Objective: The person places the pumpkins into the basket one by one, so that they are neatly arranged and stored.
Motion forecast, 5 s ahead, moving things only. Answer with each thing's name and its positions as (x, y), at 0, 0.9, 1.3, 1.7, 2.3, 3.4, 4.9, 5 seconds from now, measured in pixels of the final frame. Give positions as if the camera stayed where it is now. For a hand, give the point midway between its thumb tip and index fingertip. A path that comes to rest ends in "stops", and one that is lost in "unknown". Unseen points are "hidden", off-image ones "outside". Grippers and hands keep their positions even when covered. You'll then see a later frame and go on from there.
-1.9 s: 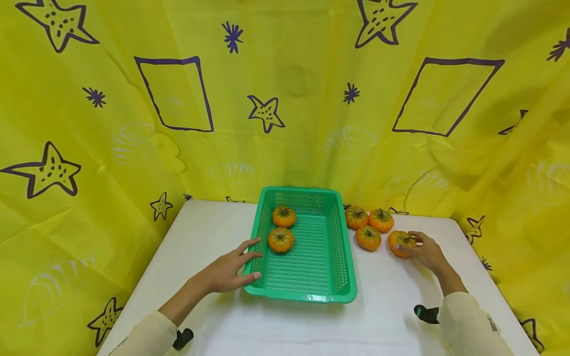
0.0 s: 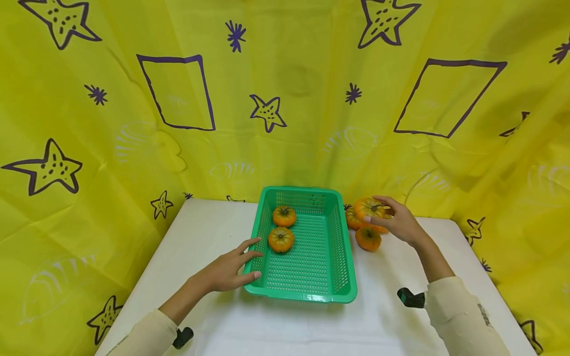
small orange pumpkin: (369, 211) (348, 206) (340, 209) (332, 206) (320, 204) (303, 213) (299, 225) (298, 226)
right hand: (374, 208) (354, 204) (346, 206) (337, 203) (325, 200) (308, 209) (303, 222) (303, 223)

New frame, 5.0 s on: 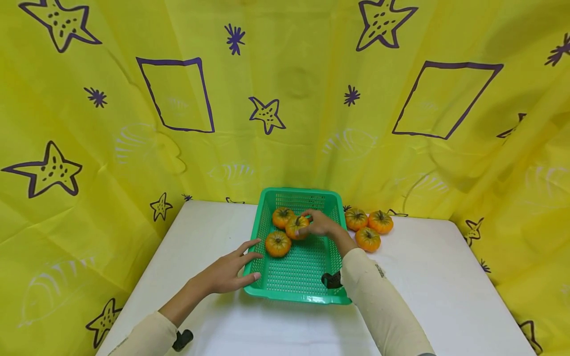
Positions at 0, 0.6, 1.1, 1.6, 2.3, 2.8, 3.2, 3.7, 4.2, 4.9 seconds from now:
small orange pumpkin: (297, 227) (297, 236) (294, 237) (291, 238) (288, 238) (284, 239) stops
small orange pumpkin: (278, 244) (276, 254) (277, 255) (277, 258) (276, 261) stops
right hand: (303, 224) (300, 233) (299, 234) (298, 236) (296, 237) (293, 237) (294, 238) (291, 238) (292, 237) (304, 222)

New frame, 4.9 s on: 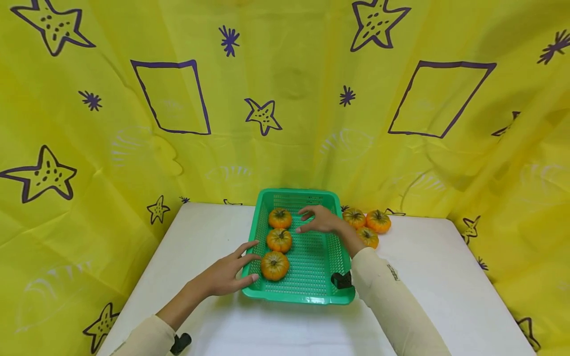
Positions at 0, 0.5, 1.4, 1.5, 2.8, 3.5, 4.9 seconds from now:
small orange pumpkin: (368, 238) (368, 238) (368, 238) (368, 238) (366, 238) (366, 234) (356, 212)
right hand: (302, 222) (325, 217) (372, 228) (375, 230) (374, 240) (371, 230) (363, 209)

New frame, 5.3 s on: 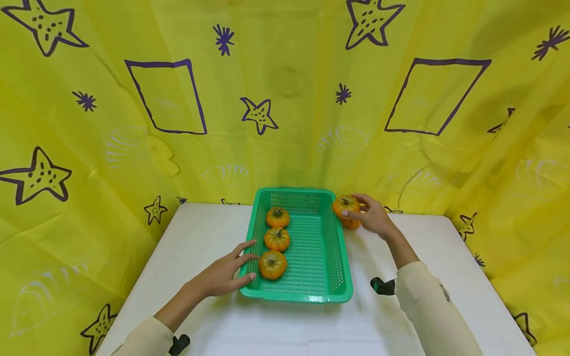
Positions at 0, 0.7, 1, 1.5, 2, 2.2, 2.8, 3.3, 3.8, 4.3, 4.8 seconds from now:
small orange pumpkin: (346, 208) (333, 204) (327, 204) (317, 204) (308, 211) (305, 214) (305, 221) stops
right hand: (352, 204) (339, 201) (332, 201) (321, 202) (312, 208) (310, 210) (310, 216) stops

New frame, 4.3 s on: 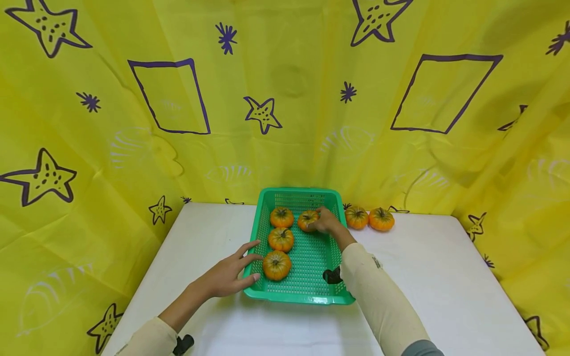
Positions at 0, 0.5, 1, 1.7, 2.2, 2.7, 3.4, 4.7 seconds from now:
right hand: (316, 218) (316, 219) (316, 219) (315, 214) (316, 205) (339, 203) (380, 212) (389, 219)

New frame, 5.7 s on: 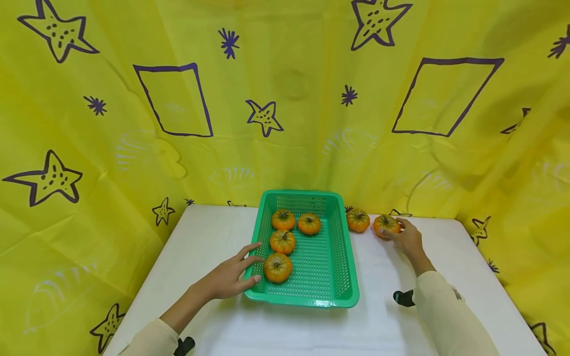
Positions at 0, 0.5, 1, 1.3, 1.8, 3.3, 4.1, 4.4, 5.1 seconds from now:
small orange pumpkin: (386, 226) (386, 226) (381, 221) (376, 217) (361, 213) (332, 211) (315, 217) (311, 226) (309, 238)
right hand: (395, 226) (394, 223) (390, 218) (383, 214) (369, 211) (339, 208) (321, 213) (317, 222) (313, 233)

